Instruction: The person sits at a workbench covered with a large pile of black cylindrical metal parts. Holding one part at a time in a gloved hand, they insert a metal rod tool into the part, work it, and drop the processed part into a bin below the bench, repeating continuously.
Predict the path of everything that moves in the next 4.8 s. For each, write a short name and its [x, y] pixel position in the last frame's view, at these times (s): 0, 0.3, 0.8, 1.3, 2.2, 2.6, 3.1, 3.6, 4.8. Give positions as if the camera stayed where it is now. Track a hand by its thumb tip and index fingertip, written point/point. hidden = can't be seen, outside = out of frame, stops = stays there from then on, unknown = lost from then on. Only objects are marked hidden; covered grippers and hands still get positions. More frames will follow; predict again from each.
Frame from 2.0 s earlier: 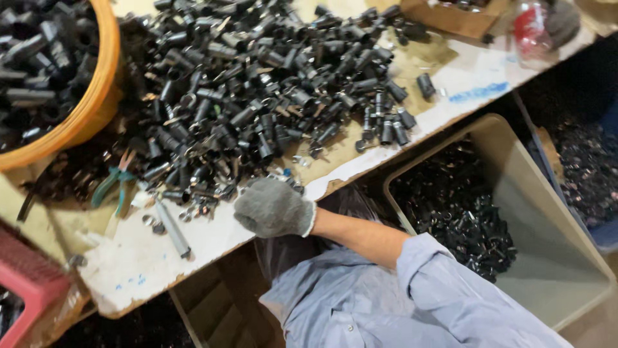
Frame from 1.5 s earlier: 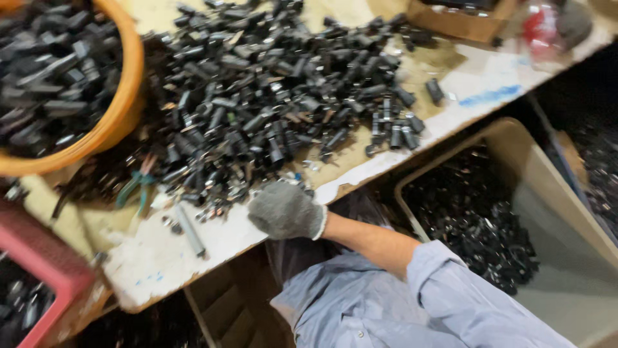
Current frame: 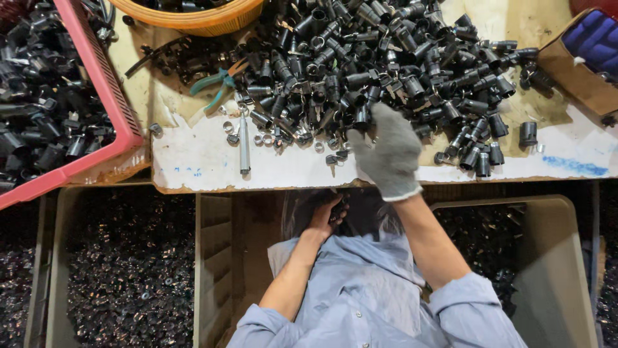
handful of small black lock inserts: [337, 211] [334, 211] [317, 223] [297, 219] [336, 171] [314, 239] [329, 234] [339, 237] [347, 252]
black cylindrical lock housing: hidden hidden [403, 169] [391, 164] [374, 153] [413, 198] [375, 228] [358, 243] hidden
left hand: [347, 183]/[357, 184] [343, 182]/[352, 184] [322, 196]/[326, 196] [297, 197]/[302, 196] [346, 157]/[347, 155] [309, 213]/[315, 211] [333, 218]/[333, 208] [363, 240]/[355, 235] [350, 232]/[356, 233]
right hand: [356, 127]/[375, 107] [354, 101]/[365, 89] [383, 153]/[392, 158] [372, 149]/[382, 158] [362, 144]/[371, 140] [395, 188]/[407, 188] [366, 225]/[374, 208] [356, 250]/[353, 221] [433, 195]/[442, 185]

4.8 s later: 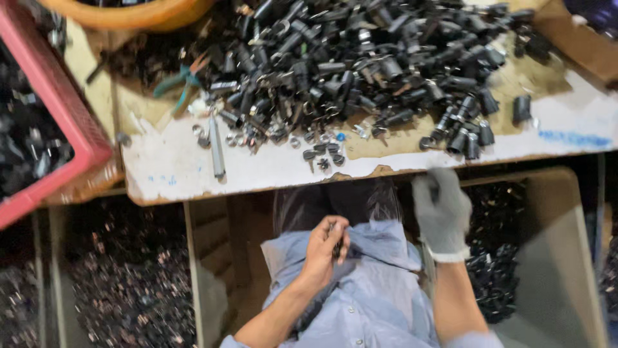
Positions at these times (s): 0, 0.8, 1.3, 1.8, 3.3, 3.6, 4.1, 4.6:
handful of small black lock inserts: [337, 244] [314, 238] [314, 220] [330, 230] [295, 200] [316, 236] [308, 211] [325, 231]
black cylindrical lock housing: hidden [421, 114] [384, 221] [347, 231] hidden hidden hidden hidden
black cylindrical lock housing: hidden hidden hidden hidden hidden hidden [442, 141] [349, 229]
left hand: [339, 224]/[346, 223] [311, 221]/[314, 226] [333, 214]/[330, 211] [349, 230]/[349, 224] [311, 196]/[305, 187] [324, 234]/[326, 221] [316, 209]/[314, 203] [344, 229]/[341, 223]
right hand: [421, 180]/[430, 169] [408, 121]/[429, 102] [364, 213]/[377, 207] [348, 236]/[343, 210] [373, 148]/[383, 128] [356, 113]/[358, 85] [402, 130]/[418, 128] [345, 233]/[348, 213]

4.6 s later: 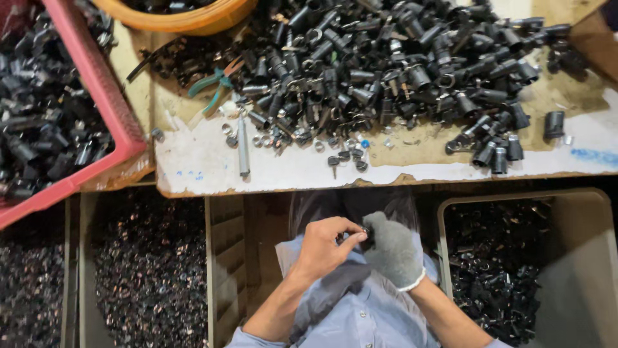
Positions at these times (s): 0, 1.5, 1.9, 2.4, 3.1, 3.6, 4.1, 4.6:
handful of small black lock inserts: [344, 237] [352, 224] [328, 241] [321, 224] [342, 241] [341, 238] [342, 248] [337, 245]
black cylindrical lock housing: hidden hidden [386, 101] [463, 118] [359, 250] [358, 248] [360, 252] [355, 248]
left hand: [363, 236]/[360, 230] [349, 217]/[358, 209] [342, 231]/[339, 234] [338, 213]/[333, 217] [363, 243]/[358, 238] [361, 243]/[360, 237] [359, 247]/[359, 241] [355, 245]/[355, 238]
right hand: [363, 240]/[368, 221] [401, 141]/[414, 124] [378, 113]/[394, 96] [466, 128]/[473, 106] [357, 249]/[356, 221] [359, 249]/[356, 214] [364, 255]/[357, 222] [357, 252]/[352, 219]

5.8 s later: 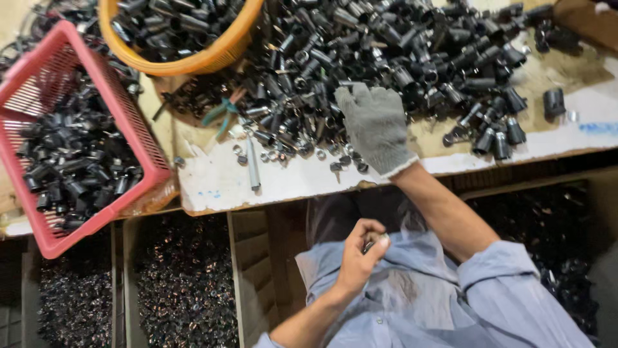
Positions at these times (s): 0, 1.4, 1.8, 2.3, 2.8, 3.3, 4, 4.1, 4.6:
handful of small black lock inserts: [371, 242] [354, 246] hidden hidden hidden hidden hidden hidden hidden
black cylindrical lock housing: hidden [374, 247] [414, 234] hidden hidden hidden hidden hidden hidden
black cylindrical lock housing: hidden hidden hidden hidden [372, 100] [377, 208] [394, 222] [397, 224] [381, 244]
left hand: [384, 240]/[383, 233] [373, 243]/[373, 236] [355, 218]/[357, 215] [386, 244]/[394, 245] [366, 249]/[358, 246] [349, 218]/[343, 214] [348, 226]/[343, 222] [354, 226]/[348, 222] [378, 243]/[377, 236]
right hand: [353, 112]/[345, 94] [373, 251]/[370, 219] [417, 233]/[410, 219] [426, 182]/[434, 168] [367, 116]/[382, 92] [381, 200]/[383, 201] [386, 219]/[391, 218] [377, 227]/[388, 210] [379, 251]/[371, 215]

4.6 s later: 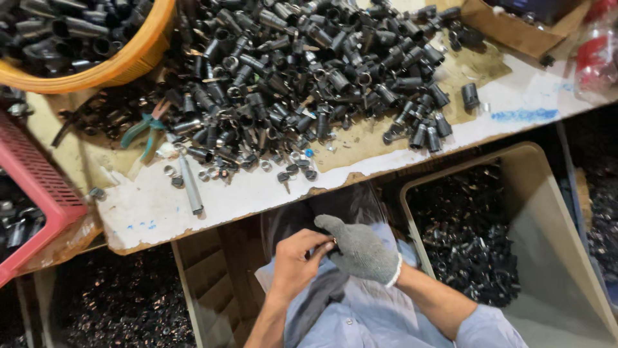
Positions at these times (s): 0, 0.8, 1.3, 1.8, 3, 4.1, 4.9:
handful of small black lock inserts: hidden hidden hidden hidden hidden [213, 290] [291, 247]
left hand: [332, 246]/[331, 239] [255, 180]/[251, 174] [251, 173]/[245, 166] [254, 179]/[247, 170] [160, 273]/[135, 281] [186, 269]/[197, 259] [279, 228]/[285, 217]
right hand: [334, 253]/[323, 218] [412, 194]/[414, 186] [362, 219]/[371, 212] [290, 161]/[294, 162] [329, 117]/[326, 51] [313, 152]/[315, 148] [350, 226]/[390, 181]

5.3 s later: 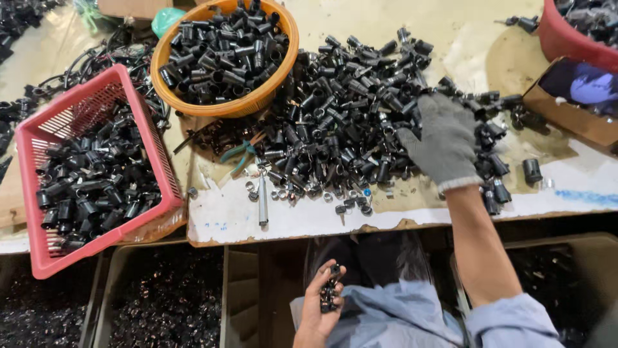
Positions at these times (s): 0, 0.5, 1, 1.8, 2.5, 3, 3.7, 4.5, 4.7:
handful of small black lock inserts: [329, 291] [340, 291] [329, 289] [343, 272] [351, 274] [359, 314] [354, 308] [344, 300] [336, 288]
black cylindrical lock housing: hidden hidden [436, 154] [370, 273] [373, 278] hidden hidden hidden hidden
black cylindrical lock housing: hidden hidden hidden hidden hidden hidden hidden [435, 218] [390, 255]
left hand: [327, 271]/[331, 263] [337, 267]/[342, 264] [326, 267]/[328, 264] [359, 274]/[356, 269] [363, 274]/[360, 268] [358, 282]/[371, 282] [352, 288]/[360, 280] [345, 276]/[348, 283] [344, 272]/[344, 275]
right hand: [401, 124]/[419, 99] [380, 154]/[389, 142] [412, 162]/[418, 148] [372, 279]/[374, 268] [372, 279]/[369, 256] [465, 273]/[469, 263] [382, 184]/[392, 168] [417, 208]/[421, 213] [374, 247]/[383, 242]

